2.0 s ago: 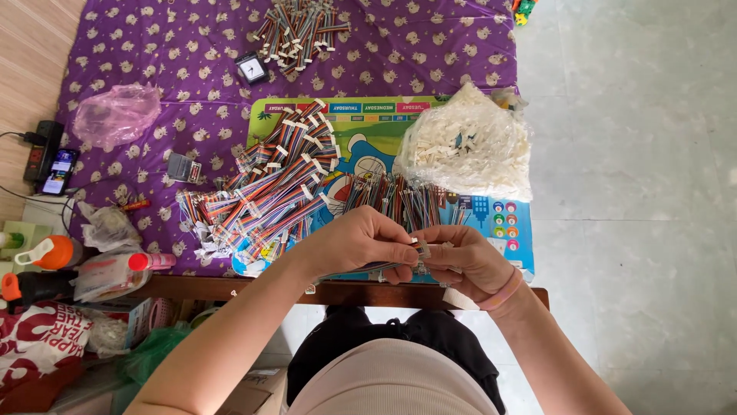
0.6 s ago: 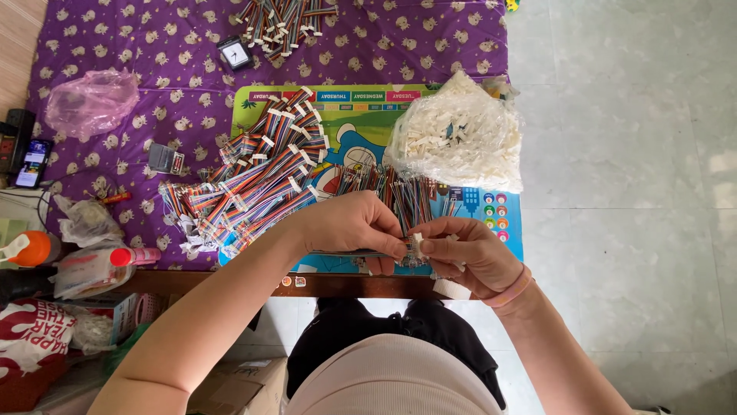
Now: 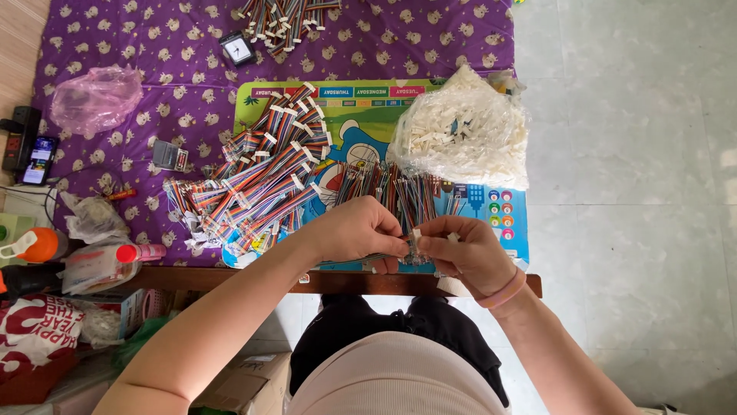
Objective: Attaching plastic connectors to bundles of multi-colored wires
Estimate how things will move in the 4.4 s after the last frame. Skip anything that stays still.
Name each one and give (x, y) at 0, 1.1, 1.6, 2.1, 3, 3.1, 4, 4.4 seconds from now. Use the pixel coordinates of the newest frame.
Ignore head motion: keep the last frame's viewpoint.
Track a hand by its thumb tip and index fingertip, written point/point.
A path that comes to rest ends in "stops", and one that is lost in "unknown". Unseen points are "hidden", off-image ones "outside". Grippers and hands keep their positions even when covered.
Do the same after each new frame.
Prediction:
multi-colored wire bundle: (371, 256) (374, 251) (386, 257) (393, 229) (394, 227) (394, 225) (397, 228) (371, 236)
left hand: (405, 252)/(404, 261) (401, 225)/(402, 237) (413, 227)/(403, 244) (402, 228)/(402, 244) (398, 229)/(390, 244) (399, 228)/(390, 242) (400, 233)/(388, 242) (407, 235)/(393, 244)
right hand: (421, 247)/(416, 238) (425, 241)/(420, 231) (424, 243)/(420, 233) (423, 238)/(421, 233) (415, 238)/(417, 232) stops

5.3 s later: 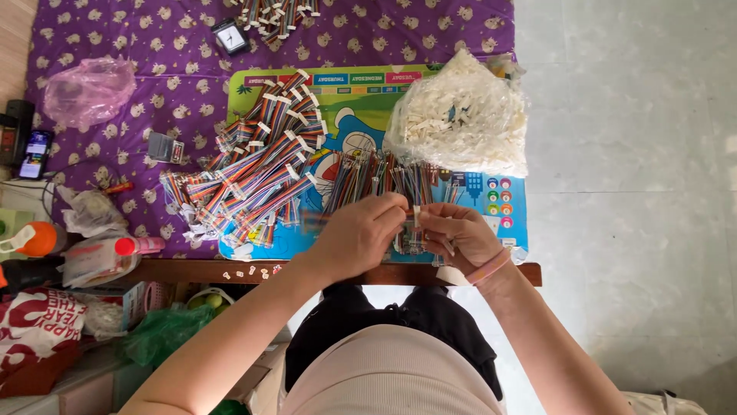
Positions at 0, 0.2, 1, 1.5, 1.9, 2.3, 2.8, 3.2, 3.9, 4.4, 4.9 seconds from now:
multi-colored wire bundle: (357, 219) (277, 167) (292, 172) stops
white plastic connector: (416, 213) (398, 201) (336, 160) stops
multi-colored wire bundle: hidden (428, 211) (410, 200) (406, 186) (407, 182) (381, 206) (393, 262) (385, 263) (375, 244) (362, 254) (362, 248)
left hand: (397, 218)/(398, 219) (321, 171)/(315, 153) (419, 218)/(408, 233) (412, 204)/(410, 221) (430, 223)/(433, 232) (362, 157)/(375, 151) (433, 223)/(423, 237) (415, 224)/(407, 239) (409, 208)/(413, 219) (410, 228)/(414, 235) (408, 227)/(411, 236)
right hand: (421, 215)/(413, 212) (434, 228)/(433, 243) (424, 226)/(426, 239) (420, 239)/(421, 252) (419, 236)/(420, 253) (402, 258)/(422, 282) (416, 193)/(409, 195) (416, 190)/(404, 196) (443, 174)/(411, 178) (427, 212)/(413, 203) (421, 217)/(408, 214)

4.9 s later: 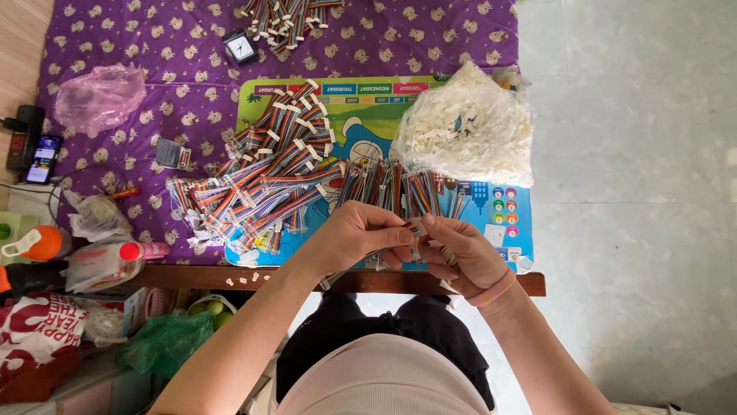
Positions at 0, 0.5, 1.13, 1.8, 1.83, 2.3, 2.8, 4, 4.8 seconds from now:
multi-colored wire bundle: (366, 256) (366, 262) (359, 255) (372, 252) (372, 252) (361, 255) (352, 255) (366, 259) (378, 275)
white plastic connector: (417, 227) (420, 233) (420, 236) (436, 238) (436, 237) (423, 238) (412, 237) (425, 233) (440, 250)
left hand: (412, 236)/(415, 245) (412, 255)/(410, 261) (410, 252)/(405, 259) (423, 252)/(421, 257) (423, 252)/(420, 258) (412, 252)/(410, 260) (400, 250)/(401, 259) (417, 244)/(418, 247) (433, 271)/(434, 272)
right hand: (424, 226)/(411, 223) (427, 243)/(418, 232) (425, 246)/(417, 232) (443, 247)/(433, 234) (443, 247)/(433, 234) (431, 247)/(421, 233) (420, 245)/(413, 234) (433, 235)/(423, 232) (447, 263)/(435, 246)

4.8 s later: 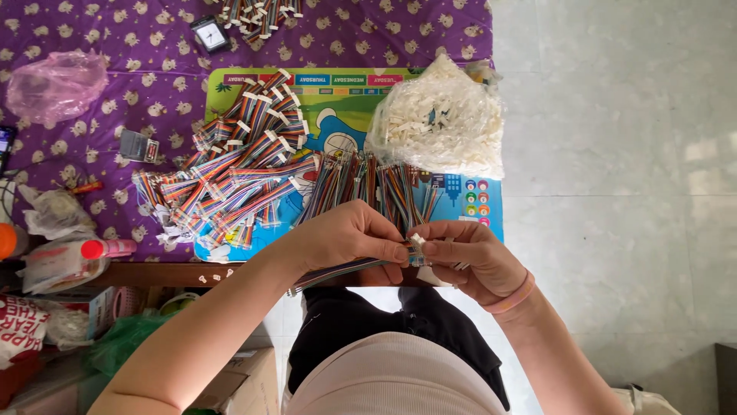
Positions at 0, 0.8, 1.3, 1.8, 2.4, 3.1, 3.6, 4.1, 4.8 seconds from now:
multi-colored wire bundle: (355, 265) (305, 250) (352, 248) (380, 250) (341, 235) (401, 227) (370, 210) (362, 193) (385, 202)
white plastic connector: (417, 240) (394, 237) (409, 233) (422, 229) (387, 228) (429, 230) (404, 218) (393, 208) (411, 211)
left hand: (409, 260)/(411, 261) (384, 254)/(387, 258) (394, 247)/(398, 253) (407, 244)/(410, 259) (376, 237)/(378, 257) (405, 227)/(399, 242) (392, 214)/(382, 232) (377, 213)/(371, 229) (396, 221)/(388, 236)
right hand: (424, 252)/(412, 235) (404, 247)/(396, 233) (412, 244)/(407, 236) (424, 240)/(420, 235) (389, 239)/(387, 237) (424, 244)/(422, 241) (406, 231)/(405, 228) (394, 221)/(395, 218) (413, 222)/(410, 219)

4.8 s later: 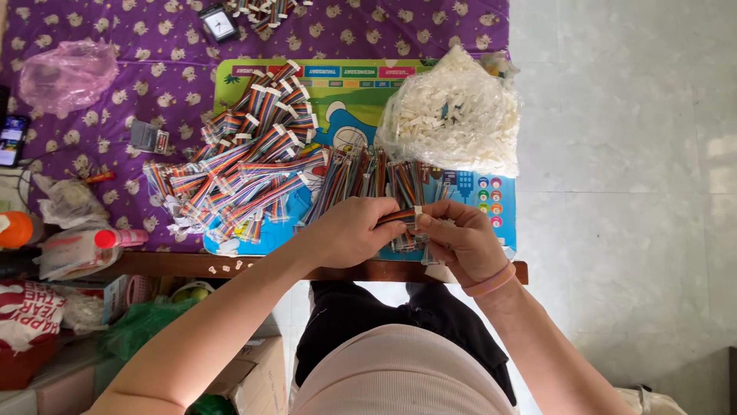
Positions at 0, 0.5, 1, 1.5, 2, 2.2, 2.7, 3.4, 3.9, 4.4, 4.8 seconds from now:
multi-colored wire bundle: (389, 218) (338, 216) (304, 176) (317, 182) stops
white plastic connector: (418, 212) (385, 211) (316, 151) (326, 136) stops
multi-colored wire bundle: hidden hidden (401, 204) (398, 197) (391, 176) (392, 170) (368, 186) (376, 245) (375, 249) (375, 251) (369, 249)
left hand: (403, 221)/(394, 235) (371, 222)/(363, 231) (317, 164)/(311, 157) (385, 217)/(391, 230) (405, 227)/(401, 224) (402, 216)/(412, 225) (370, 171)/(387, 166) (410, 210)/(405, 225) (409, 220)/(413, 230) (403, 223)/(409, 227) (395, 221)/(398, 223)
right hand: (420, 221)/(417, 218) (390, 218)/(387, 215) (404, 220)/(412, 225) (407, 227)/(409, 236) (401, 227)/(392, 233) (397, 225)/(391, 230) (398, 237)/(394, 250) (406, 187)/(395, 188) (413, 185)/(400, 194) (412, 188)/(401, 201) (419, 191)/(405, 219)

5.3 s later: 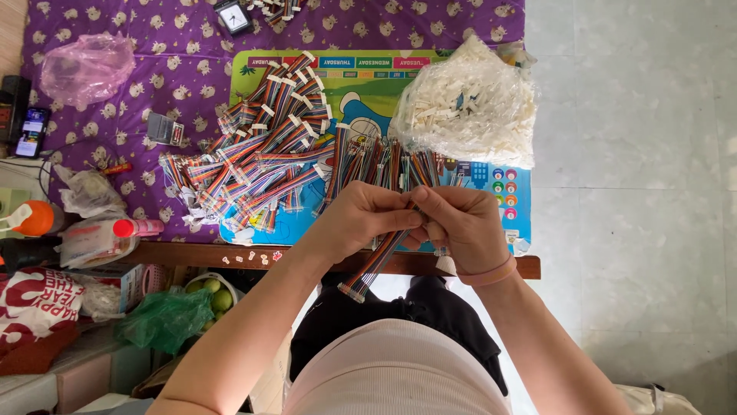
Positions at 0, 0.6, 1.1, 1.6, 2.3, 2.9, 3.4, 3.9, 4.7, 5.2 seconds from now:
multi-colored wire bundle: (383, 249) (378, 239) (385, 249) (377, 252) (367, 248) (367, 248) (367, 247) (366, 251) (360, 263) (359, 262)
white plastic connector: hidden hidden (426, 205) (416, 222) (433, 239) (433, 240) (432, 240) (429, 237) (423, 244) (421, 239)
left hand: (426, 221)/(429, 223) (415, 208)/(416, 216) (418, 226)/(424, 232) (420, 239)/(422, 242) (417, 252)/(414, 259) (419, 251)/(415, 258) (418, 250)/(414, 257) (413, 247)/(415, 255) (412, 263)/(415, 264) (414, 257)/(414, 261)
right hand: (415, 186)/(406, 194) (423, 185)/(410, 195) (430, 199)/(414, 182) (421, 230)/(407, 224) (443, 245)/(433, 234) (444, 246)/(433, 234) (441, 247)/(431, 233) (435, 244)/(425, 235) (428, 252)/(425, 245) (425, 247)/(422, 240)

